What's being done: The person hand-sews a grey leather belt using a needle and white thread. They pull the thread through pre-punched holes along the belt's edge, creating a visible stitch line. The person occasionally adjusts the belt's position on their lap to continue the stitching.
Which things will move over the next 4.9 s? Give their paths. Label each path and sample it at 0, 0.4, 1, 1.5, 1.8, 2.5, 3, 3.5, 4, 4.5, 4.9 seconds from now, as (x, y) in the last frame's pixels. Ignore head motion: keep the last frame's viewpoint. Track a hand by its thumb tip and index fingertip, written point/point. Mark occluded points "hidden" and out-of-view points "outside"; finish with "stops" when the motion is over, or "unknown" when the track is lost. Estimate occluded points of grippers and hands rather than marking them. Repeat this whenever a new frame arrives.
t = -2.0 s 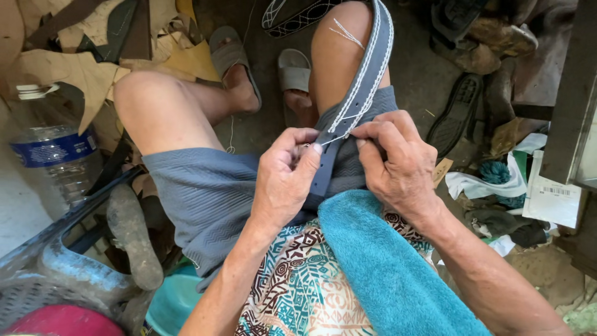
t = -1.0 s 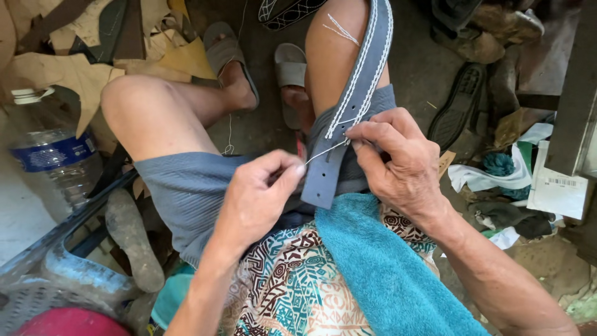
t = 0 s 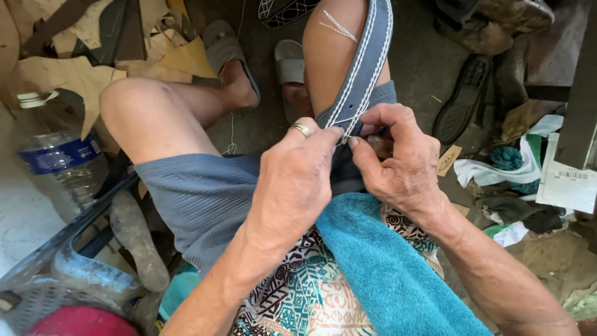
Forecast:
grey leather belt: (367, 69) (365, 67) (367, 66) (368, 67) (366, 68) (374, 63) (375, 69) (379, 74) stops
wooden-handled sewing awl: (378, 144) (376, 146) (380, 143) (390, 140) (397, 137) (411, 132) (452, 124) (425, 145) (401, 166) (419, 157) (392, 162)
white thread: (344, 134) (346, 124) (344, 139) (343, 143) (342, 143) (380, 126) (406, 123) (377, 141) (355, 158) (356, 144) (353, 145)
left hand: (325, 144)/(341, 128) (330, 158)/(342, 152) (333, 150)/(346, 134) (334, 155)/(350, 138) (328, 152)/(334, 144) (349, 166)/(362, 115) (334, 175)/(369, 142) (331, 179)/(358, 143) (327, 172)/(338, 166) (332, 163)/(331, 141) (329, 159)/(330, 161)
right hand: (358, 141)/(368, 118) (356, 139)/(370, 133) (358, 139)/(376, 130) (361, 140)/(363, 135) (366, 149)/(356, 136) (414, 136)/(405, 122) (456, 126)/(448, 111) (409, 146)/(402, 128) (385, 170)/(385, 162) (399, 160)/(402, 151) (380, 162)/(377, 152)

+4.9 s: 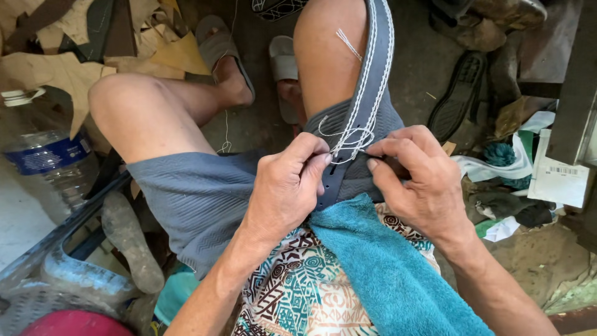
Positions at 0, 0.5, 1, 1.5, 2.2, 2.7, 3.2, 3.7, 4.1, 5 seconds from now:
grey leather belt: (375, 73) (375, 74) (373, 74) (372, 77) (371, 77) (370, 77) (369, 76) (368, 75) (364, 76) (362, 75)
wooden-handled sewing awl: (388, 161) (382, 160) (381, 160) (383, 159) (381, 158) (379, 158) (378, 160) (378, 159) (375, 161) hidden
white thread: (349, 143) (346, 143) (344, 141) (346, 143) (329, 153) (317, 181) (339, 150) (339, 142) (345, 156) (343, 151)
left hand: (324, 157)/(326, 160) (324, 155)/(324, 159) (322, 154)/(320, 158) (326, 157)/(326, 154) (325, 172)/(319, 156) (298, 196)/(297, 204) (339, 155)/(340, 156) (336, 154)/(339, 158) (336, 162)/(337, 157) (341, 163)/(343, 156)
right hand: (376, 160)/(373, 150) (370, 155)/(365, 148) (368, 153)/(361, 148) (368, 155)/(367, 150) (368, 153)/(364, 148) (367, 153)/(363, 148) (365, 154)/(362, 147) (365, 153)/(363, 150) (363, 154)/(361, 152) (376, 164)/(363, 148)

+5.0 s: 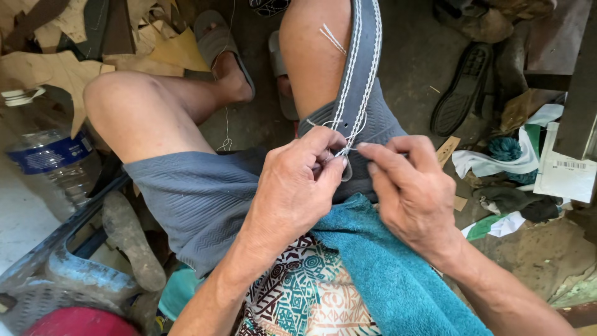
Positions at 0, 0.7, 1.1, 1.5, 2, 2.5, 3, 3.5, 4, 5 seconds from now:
grey leather belt: (361, 71) (364, 69) (365, 69) (364, 70) (360, 72) (344, 76) (345, 76) (348, 74) (350, 75) (350, 79)
wooden-handled sewing awl: hidden hidden (415, 142) (415, 139) (390, 92) (373, 91) (374, 94) (377, 161) stops
white thread: (342, 150) (357, 142) (370, 134) (365, 141) (331, 145) (270, 168) (324, 153) (333, 143) (335, 143) (330, 155)
left hand: (340, 162)/(342, 155) (341, 161)/(349, 119) (341, 151)/(349, 123) (340, 151)/(348, 139) (310, 154)/(312, 153) (206, 181)/(197, 169) (328, 168)/(318, 135) (324, 161)/(311, 153) (328, 162)/(297, 175) (327, 165)/(298, 184)
right hand: (376, 163)/(363, 146) (382, 168)/(370, 154) (401, 149)/(391, 136) (405, 141)/(401, 126) (347, 95)/(380, 46) (329, 103)/(353, 61) (336, 104)/(353, 61) (361, 156)/(357, 145) (356, 151)/(351, 143) (358, 152)/(353, 147)

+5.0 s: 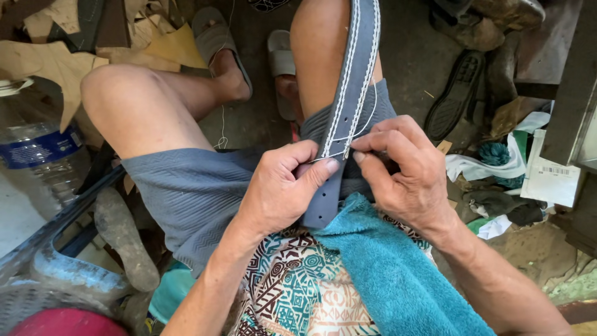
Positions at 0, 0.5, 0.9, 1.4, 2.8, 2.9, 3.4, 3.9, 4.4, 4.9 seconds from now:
grey leather belt: (358, 77) (358, 75) (359, 75) (359, 73) (354, 66) (356, 66) (366, 70) (366, 67) stops
wooden-handled sewing awl: (381, 159) (381, 155) (379, 156) (377, 157) (364, 155) (365, 156) (380, 164) (431, 181) (424, 147) (395, 153)
white thread: (336, 152) (329, 157) (339, 202) (333, 182) (333, 159) (335, 158) (350, 149) (387, 163) (360, 140) (347, 133)
left hand: (333, 162)/(303, 181) (315, 169)/(317, 159) (323, 181)/(332, 181) (322, 152)/(336, 138) (322, 171)/(336, 135) (322, 169)/(336, 135) (333, 166)/(348, 135) (370, 169)/(350, 138) (344, 142)/(346, 138) (334, 128)/(338, 130)
right hand: (364, 150)/(359, 145) (358, 148)/(360, 147) (359, 148)/(358, 147) (359, 151)/(361, 148) (352, 145)/(349, 149) (352, 148)/(348, 146) (372, 161)/(360, 147) (421, 171)/(417, 165) (403, 150)/(397, 134) (377, 145)/(372, 137)

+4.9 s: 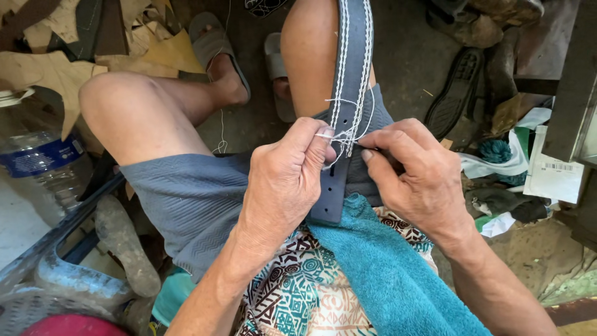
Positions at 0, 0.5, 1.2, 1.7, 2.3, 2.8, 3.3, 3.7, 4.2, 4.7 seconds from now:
wooden-handled sewing awl: (387, 158) (382, 154) (374, 148) (372, 149) (369, 150) (370, 150) (374, 148) (375, 148) (376, 148) (382, 149)
white thread: (338, 140) (336, 136) (309, 140) (299, 163) (298, 180) (329, 153) (339, 143) (347, 140) (350, 139) (343, 150)
left hand: (325, 136)/(329, 138) (323, 135)/(325, 141) (290, 131)/(312, 131) (267, 159)/(275, 156) (269, 214)/(261, 217) (315, 163)/(328, 154) (321, 156)/(334, 141) (324, 159)/(338, 146) (328, 157)/(333, 157) (330, 172)/(341, 149)
right hand: (370, 150)/(364, 142) (367, 150)/(358, 138) (359, 144)/(362, 144) (355, 145)/(359, 144) (350, 145)/(358, 145) (336, 147)/(360, 145) (347, 145)/(362, 146) (345, 146)/(361, 144) (348, 147)/(362, 146) (354, 149)/(362, 144)

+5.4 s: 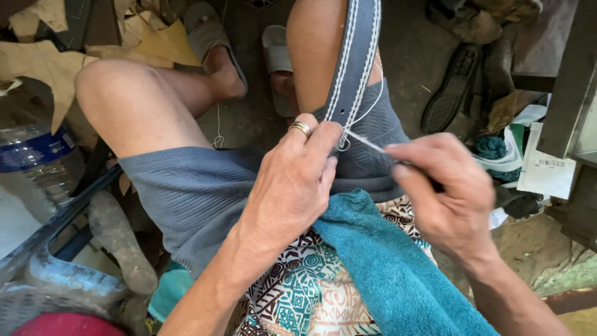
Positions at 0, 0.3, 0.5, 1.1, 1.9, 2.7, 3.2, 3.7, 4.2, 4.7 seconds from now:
grey leather belt: (354, 67) (356, 66) (356, 62) (355, 57) (357, 55) (355, 64) (352, 61) (351, 66) (351, 70) (358, 75)
wooden-handled sewing awl: (415, 168) (473, 195) (464, 215) (457, 146) (418, 139) (404, 157) (449, 145) (380, 158) (412, 158) (417, 88)
white thread: (362, 141) (396, 156) (389, 169) (419, 110) (378, 131) (366, 158) (392, 131) (351, 149) (377, 152) (355, 155)
left hand: (326, 162)/(333, 144) (339, 157)/(336, 143) (350, 153)/(337, 142) (343, 148)/(335, 135) (334, 152)/(332, 138) (333, 155)/(322, 150) (337, 141)/(334, 153) (327, 153)/(334, 156) (326, 164)/(332, 165) (334, 177)/(333, 181)
right hand: (401, 163)/(390, 151) (454, 193)/(459, 172) (435, 213)/(435, 194) (454, 120)/(457, 122) (384, 131)/(391, 136) (384, 167)/(380, 158) (412, 151)/(433, 152) (348, 168)/(353, 141) (424, 154)/(401, 171) (378, 90)/(382, 107)

